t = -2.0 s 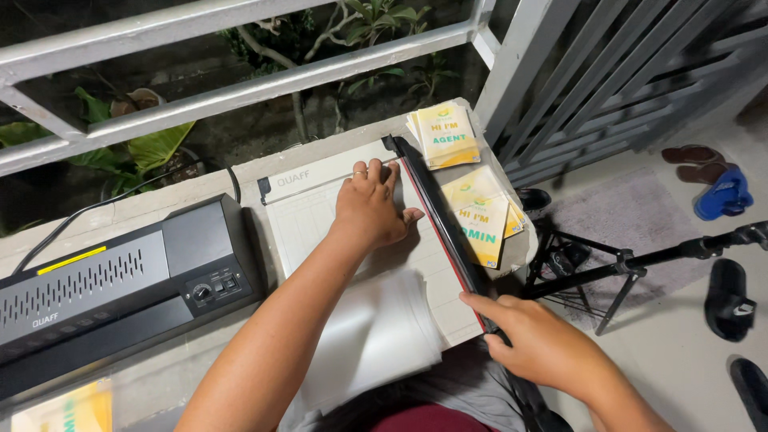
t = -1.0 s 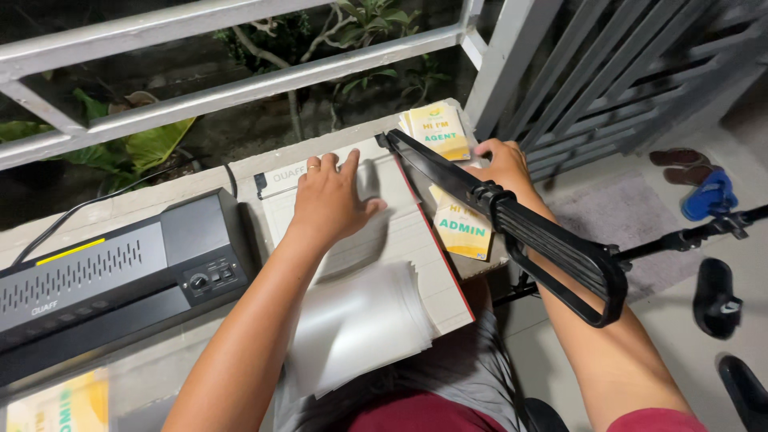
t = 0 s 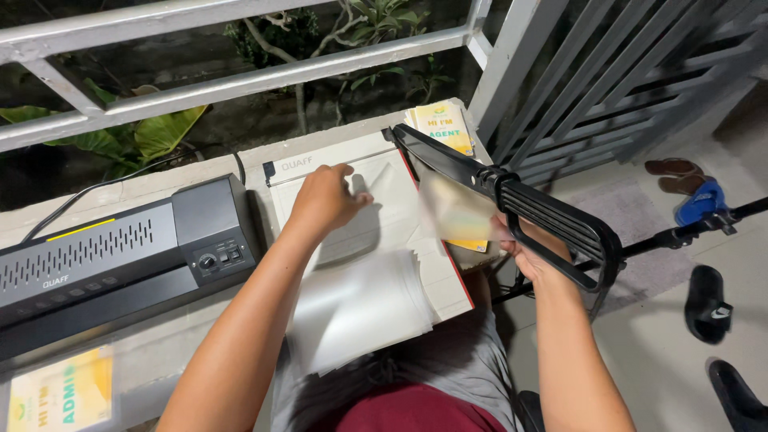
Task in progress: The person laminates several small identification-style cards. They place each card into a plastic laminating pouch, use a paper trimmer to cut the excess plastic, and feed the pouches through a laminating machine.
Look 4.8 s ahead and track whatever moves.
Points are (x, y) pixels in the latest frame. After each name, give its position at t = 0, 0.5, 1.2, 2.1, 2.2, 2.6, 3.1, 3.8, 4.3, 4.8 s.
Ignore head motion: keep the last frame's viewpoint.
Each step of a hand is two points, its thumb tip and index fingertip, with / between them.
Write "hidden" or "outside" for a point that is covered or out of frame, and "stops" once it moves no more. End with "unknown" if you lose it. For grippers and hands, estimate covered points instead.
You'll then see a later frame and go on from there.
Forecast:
small clear laminating pouch: (372, 190) (404, 196) (489, 224) (355, 305) (355, 305) (355, 305) hidden hidden hidden hidden
small clear laminating pouch: (458, 211) (440, 198) (494, 226) (359, 305) (359, 305) (359, 305) hidden hidden hidden hidden
long clear laminating film sheet: (158, 346) (158, 346) (158, 346) (154, 376) (164, 374) (161, 379) (296, 304) (370, 253) (348, 281) (381, 283)
left hand: (365, 200)/(349, 174) (390, 177)/(400, 174) (364, 176)/(365, 170) (205, 368)/(185, 334) (226, 400)/(206, 357) outside/(169, 408) (312, 401)/(300, 380) (258, 303)/(258, 296) (300, 300)/(311, 269) (333, 273)/(346, 242)
right hand: (500, 207)/(499, 211) (453, 187)/(452, 181) (511, 225)/(512, 221) (391, 293)/(395, 250) (388, 294)/(389, 253) (350, 315)/(340, 289) (365, 300)/(356, 279) (458, 251)/(453, 237) (451, 298)/(402, 257) (455, 256)/(467, 215)

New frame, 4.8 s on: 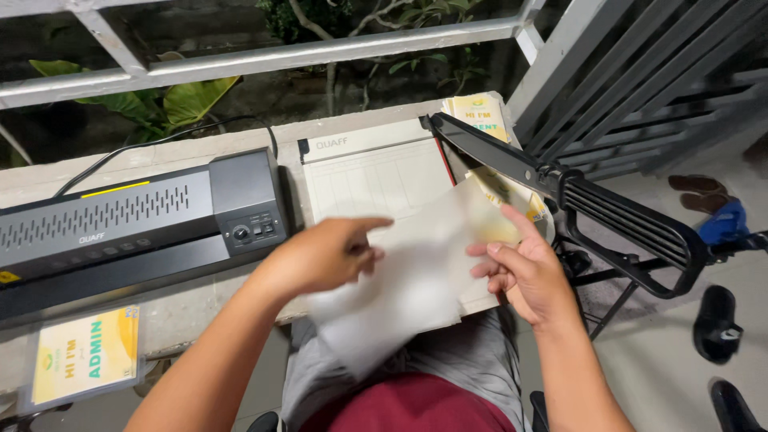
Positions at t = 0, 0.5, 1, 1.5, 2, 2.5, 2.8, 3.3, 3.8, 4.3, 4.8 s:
black paper trimmer blade arm: (562, 187) (562, 187) (562, 187) (562, 187) (562, 187) (562, 187) (562, 187) (562, 187) (562, 187) (562, 187) (564, 217)
long clear laminating film sheet: (408, 270) (450, 183) (454, 170) (455, 171) (455, 171) (456, 170) (456, 170) (457, 170) (455, 172) stops
left hand: (374, 253)/(385, 225) (427, 188)/(421, 173) (438, 177)/(424, 155) (442, 172)/(426, 146) (441, 173)/(425, 150) (451, 180)/(426, 147) (450, 179)/(427, 147) (451, 179)/(426, 147) (449, 180)/(426, 148) stops
right hand: (491, 249)/(504, 210) (524, 178)/(555, 156) (503, 174)/(535, 148) (503, 176)/(539, 148) (498, 174)/(509, 155) (495, 171)/(505, 157) (494, 172)/(504, 159) (494, 171)/(505, 159) (492, 174)/(507, 156) (625, 125)/(591, 118) (631, 225)/(590, 237)

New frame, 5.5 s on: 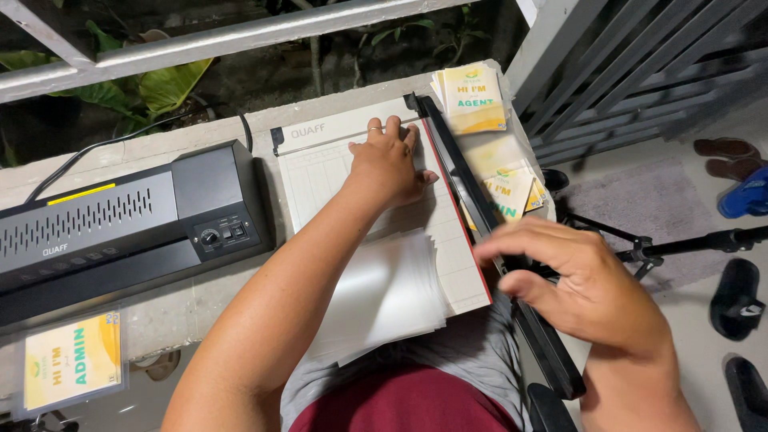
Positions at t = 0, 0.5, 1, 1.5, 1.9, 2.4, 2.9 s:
black paper trimmer blade arm: (502, 252) (477, 232) (466, 233) stops
long clear laminating film sheet: (422, 166) (394, 170) (385, 168) stops
small clear laminating pouch: (494, 161) (494, 161) (497, 166) (496, 160) (493, 156) (495, 155) (503, 145)
left hand: (436, 174)/(412, 127) (433, 176)/(410, 132) (398, 180)/(378, 113) (235, 225)/(225, 166) (234, 235)/(213, 173) (235, 228)/(214, 178) (227, 224)/(211, 179)
right hand: (505, 287)/(475, 257) (449, 281)/(447, 230) (524, 168)/(535, 141) (505, 148)/(517, 129) (501, 148)/(516, 127) (489, 143)/(502, 122) (511, 145)/(525, 112)

